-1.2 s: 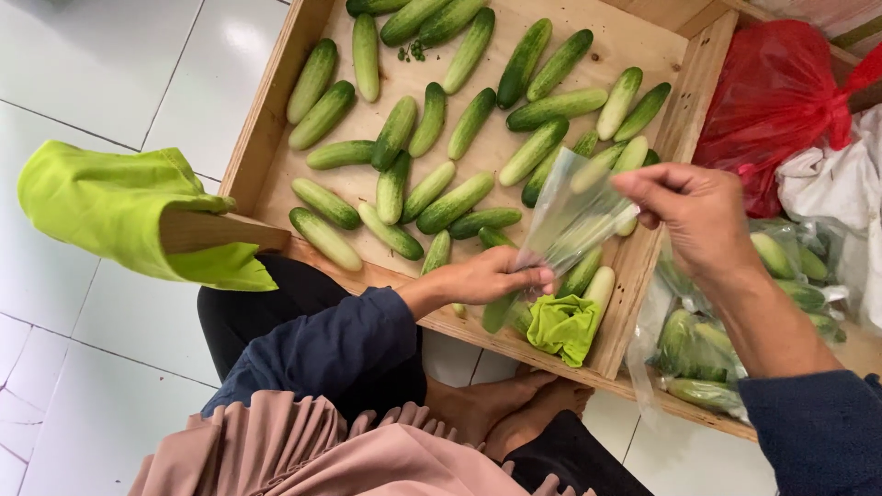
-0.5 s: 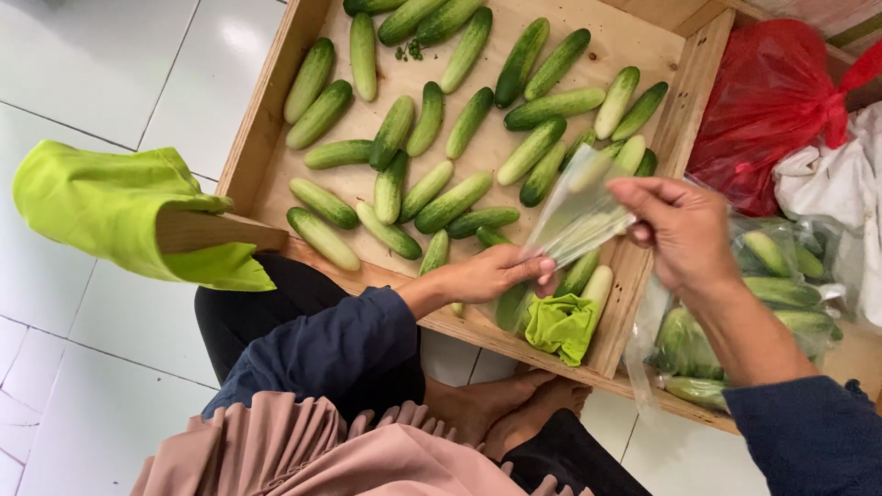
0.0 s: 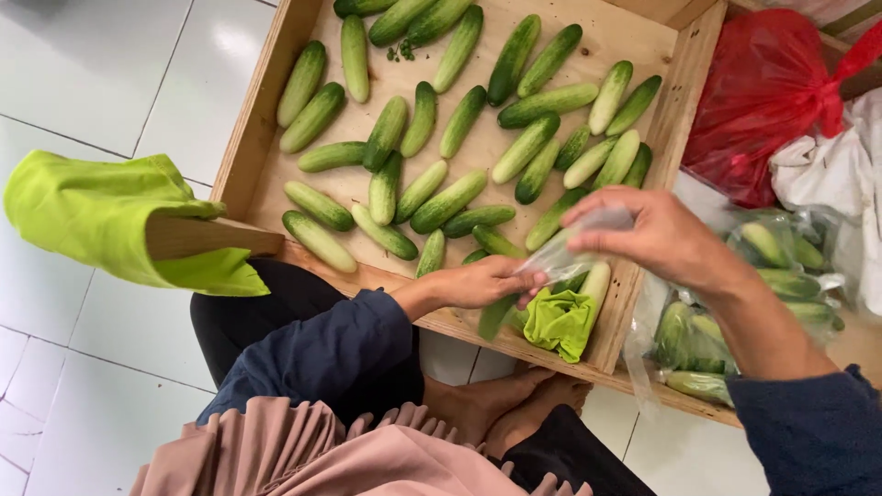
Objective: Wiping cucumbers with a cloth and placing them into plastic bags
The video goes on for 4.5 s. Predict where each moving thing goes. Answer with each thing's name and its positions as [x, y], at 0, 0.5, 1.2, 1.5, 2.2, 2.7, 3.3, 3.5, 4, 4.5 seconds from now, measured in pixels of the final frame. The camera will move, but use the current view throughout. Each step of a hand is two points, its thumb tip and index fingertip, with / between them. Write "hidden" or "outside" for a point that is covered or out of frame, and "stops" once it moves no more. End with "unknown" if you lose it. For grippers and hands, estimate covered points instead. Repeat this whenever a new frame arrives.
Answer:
clear plastic bag with a cucumber inside: [543, 262] [549, 254] [536, 252] [527, 249] [524, 265] [527, 274] [529, 259] [514, 283] [522, 232] [537, 268]
left hand: [543, 277]/[529, 302] [533, 261]/[530, 286] [537, 257]/[530, 279] [527, 258]/[521, 276] [525, 272]/[513, 294] [531, 263]/[520, 292] [528, 266]/[520, 284] [524, 277]/[515, 293] [517, 240]/[519, 262] [548, 287]/[532, 301]
right hand: [572, 245]/[565, 232] [633, 203]/[638, 181] [608, 190]/[623, 197] [661, 167]/[653, 155] [668, 166]/[705, 167] [570, 226]/[579, 241] [576, 259]/[554, 220] [538, 259]/[534, 253] [645, 175]/[671, 179] [561, 217]/[559, 211]

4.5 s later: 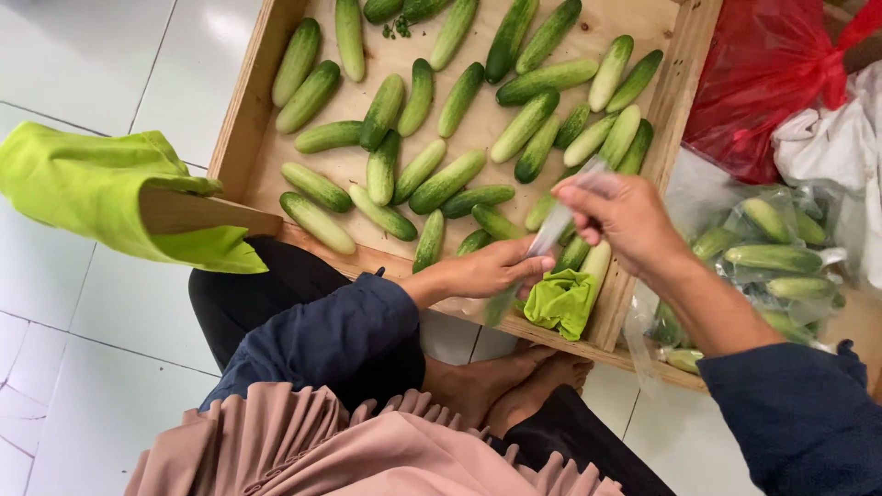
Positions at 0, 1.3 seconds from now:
clear plastic bag with a cucumber inside: [540, 244] [537, 211]
left hand: [552, 262]/[536, 277] [534, 219]/[536, 240]
right hand: [565, 192]/[562, 187] [635, 190]/[620, 131]

